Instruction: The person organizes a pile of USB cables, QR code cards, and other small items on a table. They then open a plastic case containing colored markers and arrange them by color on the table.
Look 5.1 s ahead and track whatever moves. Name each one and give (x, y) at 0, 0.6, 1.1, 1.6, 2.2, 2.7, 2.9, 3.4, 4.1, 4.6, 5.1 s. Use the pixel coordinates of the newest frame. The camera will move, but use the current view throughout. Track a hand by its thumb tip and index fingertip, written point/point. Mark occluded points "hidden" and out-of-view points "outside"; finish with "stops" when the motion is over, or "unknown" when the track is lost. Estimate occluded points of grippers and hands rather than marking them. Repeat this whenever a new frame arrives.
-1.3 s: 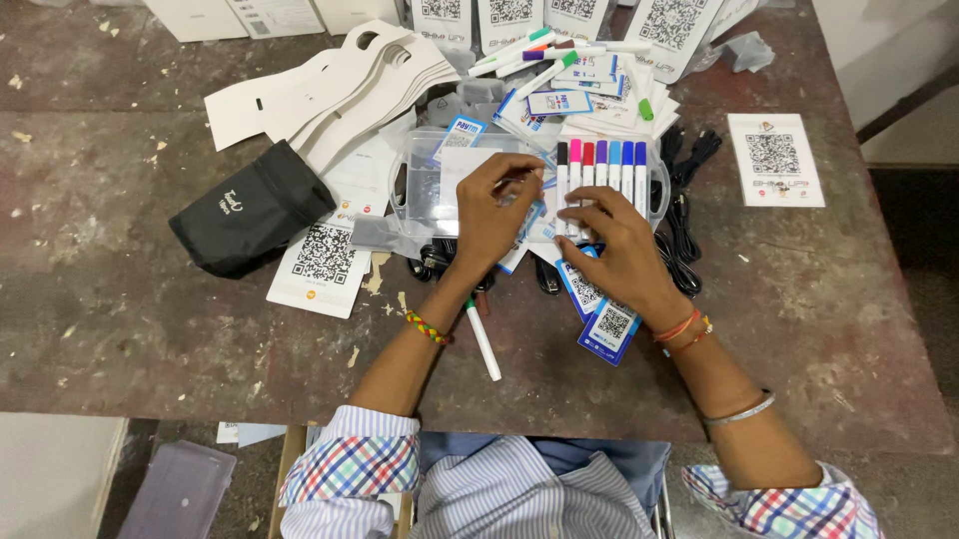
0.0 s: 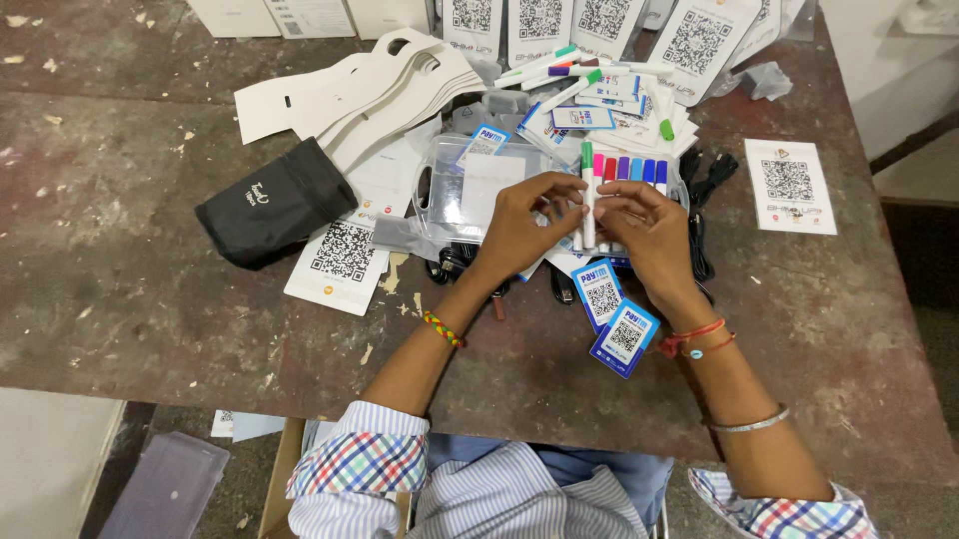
white marker with green cap: (587, 196) (582, 191) (574, 199) stops
white marker with brown cap: (498, 304) (498, 304) (498, 304) (498, 304) (498, 304) (498, 304) (498, 304) (537, 277) (593, 237) (598, 182) (561, 196)
left hand: (583, 213)/(582, 186) (575, 206)/(574, 181) (571, 204)/(568, 184) (570, 207)/(566, 183) (567, 202)/(566, 190) (564, 188)/(563, 177) (554, 174)/(554, 165) (548, 181)/(545, 172) (553, 182)/(552, 178) (581, 218)/(568, 212) (556, 199)/(552, 186)
right hand: (602, 214)/(601, 192) (585, 222)/(590, 191) (573, 236)/(577, 196) (574, 236)/(575, 203) (563, 245)/(569, 209) (562, 247)/(570, 207) (566, 242)/(573, 203) (501, 340)/(494, 321) (641, 206)/(635, 199) (611, 177)/(618, 140) (568, 183)/(568, 146)

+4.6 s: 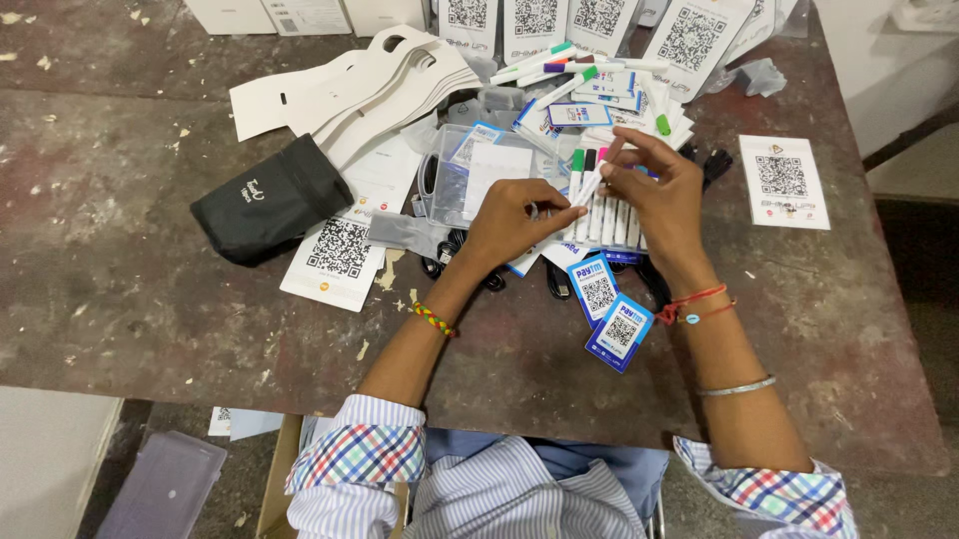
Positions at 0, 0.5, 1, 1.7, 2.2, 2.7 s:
white marker with brown cap: (595, 178) (558, 193) stops
left hand: (579, 214)/(565, 209) (553, 196)/(549, 183) (551, 196)/(545, 183) (561, 211)/(548, 188) (586, 256)/(588, 208) (585, 249)/(587, 209)
right hand: (608, 173)/(614, 137) (565, 180)/(565, 143) (569, 205)/(567, 176) (632, 190)/(640, 157) (659, 223)/(686, 175) (630, 251)/(686, 170)

